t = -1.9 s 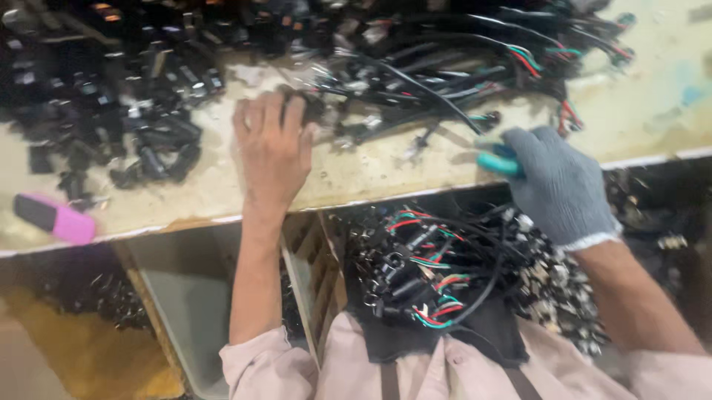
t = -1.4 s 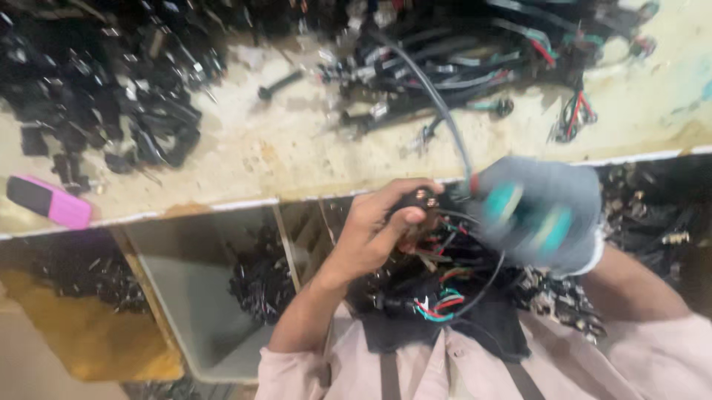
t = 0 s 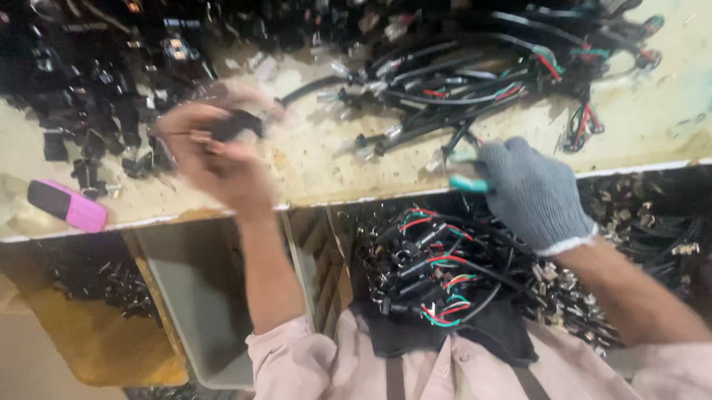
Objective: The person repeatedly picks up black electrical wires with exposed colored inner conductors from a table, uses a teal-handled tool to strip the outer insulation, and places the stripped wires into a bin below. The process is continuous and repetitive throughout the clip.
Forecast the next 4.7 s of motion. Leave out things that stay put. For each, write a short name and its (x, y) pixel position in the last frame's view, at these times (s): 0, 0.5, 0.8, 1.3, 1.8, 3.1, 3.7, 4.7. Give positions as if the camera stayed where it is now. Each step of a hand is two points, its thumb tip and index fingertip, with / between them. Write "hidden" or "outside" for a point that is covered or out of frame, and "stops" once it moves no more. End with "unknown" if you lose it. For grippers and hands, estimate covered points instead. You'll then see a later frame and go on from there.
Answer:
teal-handled pliers: (473, 173) (533, 188) (639, 207) (515, 82) (473, 162) (518, 134) (509, 156) (485, 276)
black cable with colored wires: (462, 131) (423, 144) (409, 150) (487, 226) hidden hidden hidden hidden
black ignition switch barrel: (231, 127) (439, 218) (429, 227) hidden hidden hidden hidden hidden
black ignition switch barrel: hidden hidden hidden hidden hidden hidden (265, 131) (427, 221)
left hand: (268, 139)/(239, 111) (452, 223)/(450, 191) (440, 235)/(443, 201) (422, 275)/(434, 232) (344, 20)/outside (441, 259)/(453, 208) (281, 129)/(242, 106) (435, 216)/(446, 207)
right hand: (485, 171)/(486, 153) (475, 196)/(474, 198) (482, 201)/(484, 203) (482, 75)/(509, 53) (489, 159)/(498, 149) (498, 133)/(506, 116) (493, 151)/(496, 127) (467, 243)/(460, 234)

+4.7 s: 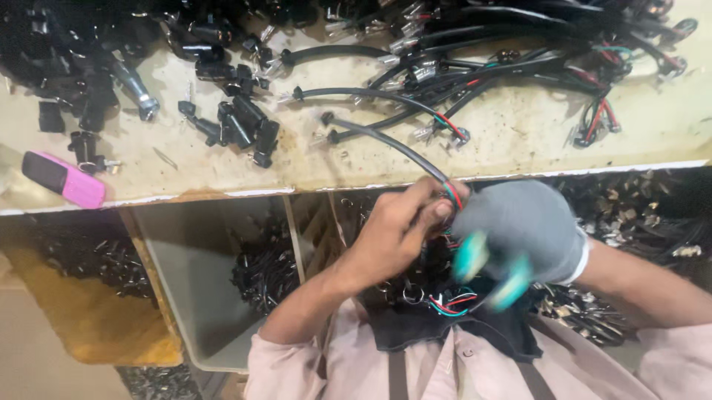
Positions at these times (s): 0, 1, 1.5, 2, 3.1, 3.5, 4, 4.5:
teal-handled pliers: (492, 267) (447, 153) (530, 193) (670, 230) (618, 131) (491, 158) (476, 295) (547, 136)
black cable with colored wires: (398, 147) (485, 282) hidden hidden hidden hidden hidden hidden
black cable with colored wires: (384, 96) (379, 98) (419, 102) (429, 134) hidden hidden hidden hidden
black cable with colored wires: hidden hidden hidden hidden (560, 44) (474, 70) (432, 114) (472, 59)
black ignition switch barrel: (265, 142) (261, 125) (427, 197) (452, 230) hidden hidden hidden hidden
black ignition switch barrel: (236, 124) (236, 124) (236, 124) (236, 124) (244, 126) (454, 225) (437, 223) (393, 174)
left hand: (446, 204)/(456, 196) (296, 134)/(266, 115) (440, 203)/(449, 180) (469, 233)/(467, 196) (261, 135)/(232, 113) (423, 227)/(455, 205) (461, 242)/(474, 185) (433, 186)/(431, 137)
right hand: (474, 233)/(468, 224) (474, 153)/(474, 144) (490, 177)/(481, 159) (485, 219)/(495, 196) (575, 114)/(591, 101) (514, 155)/(521, 147) (466, 251)/(459, 241) (522, 137)/(537, 127)

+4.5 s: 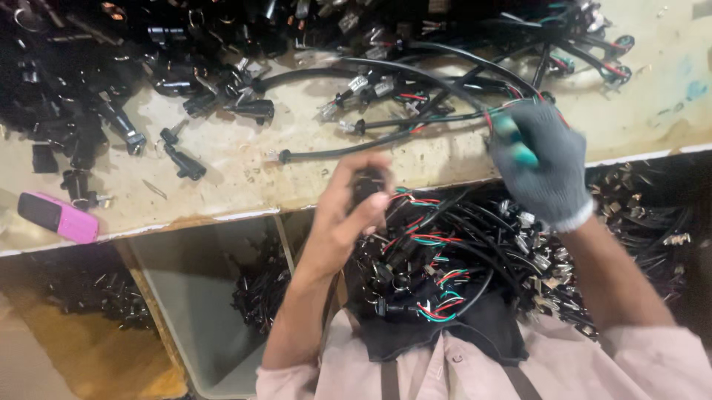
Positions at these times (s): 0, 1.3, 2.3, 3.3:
teal-handled pliers: (514, 142) (448, 146) (463, 174) (641, 222)
black cable with colored wires: (428, 78) (468, 58) stops
black cable with colored wires: (356, 147) (356, 147) (392, 162) (373, 257)
black ignition switch barrel: (368, 189) (412, 275) hidden hidden
black ignition switch barrel: (254, 110) (254, 110) (359, 194) (419, 233)
left hand: (407, 198)/(404, 151) (378, 249)/(385, 207) (351, 191)/(364, 159) (427, 228)/(432, 209)
right hand: (491, 145)/(504, 134) (462, 145)/(454, 116) (475, 177)/(482, 164) (469, 238)/(468, 192)

